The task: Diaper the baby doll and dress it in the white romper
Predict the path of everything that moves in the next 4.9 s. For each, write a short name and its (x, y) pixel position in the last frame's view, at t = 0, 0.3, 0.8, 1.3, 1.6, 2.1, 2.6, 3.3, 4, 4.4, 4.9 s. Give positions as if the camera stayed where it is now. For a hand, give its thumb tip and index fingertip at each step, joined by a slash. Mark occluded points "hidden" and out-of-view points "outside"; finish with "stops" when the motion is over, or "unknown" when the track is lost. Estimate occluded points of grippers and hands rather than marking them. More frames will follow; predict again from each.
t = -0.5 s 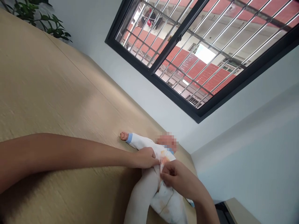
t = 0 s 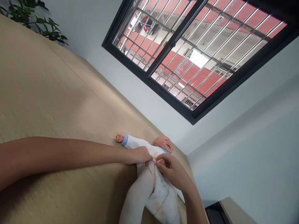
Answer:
white printed diaper: (163, 189) (163, 189) (156, 195) (156, 194) (157, 194) (157, 196) (160, 192) (155, 192) (153, 194) (158, 194) (160, 189)
right hand: (158, 164)/(157, 165) (160, 163)/(158, 163) (153, 166)/(156, 170) (149, 163)/(149, 167) (148, 163)/(145, 171) (148, 164)/(143, 164) (156, 158)/(152, 160) (150, 168)/(149, 168) (144, 163)/(145, 171) (147, 178)/(143, 171) (160, 158)/(162, 163)

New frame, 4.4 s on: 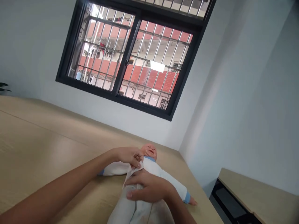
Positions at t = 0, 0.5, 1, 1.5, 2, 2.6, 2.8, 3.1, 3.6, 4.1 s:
white printed diaper: (146, 207) (150, 200) (149, 202) (150, 203) (149, 202) (150, 204) (150, 205) (150, 205) (146, 205) (147, 202)
left hand: (141, 169)/(140, 166) (147, 167)/(146, 167) (142, 187)/(139, 175) (138, 186)/(141, 172) (143, 180)/(140, 177) (148, 179)/(148, 179) (149, 178)/(150, 181) (148, 180)/(149, 181) unknown
right hand: (128, 197)/(124, 192) (142, 168)/(145, 172) (147, 170)/(150, 176) (150, 178)/(152, 182) (157, 171)/(161, 169) (157, 181)/(161, 184) (158, 180)/(159, 185) (153, 178)/(155, 183) (146, 173)/(153, 183) (161, 200)/(166, 198)

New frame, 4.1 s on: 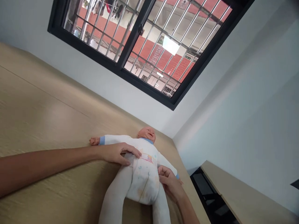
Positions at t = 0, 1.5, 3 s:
left hand: (128, 165)/(140, 157) (134, 160)/(140, 161) (134, 160)/(142, 161)
right hand: (157, 178)/(160, 177) (161, 169)/(165, 176) (161, 163)/(165, 173)

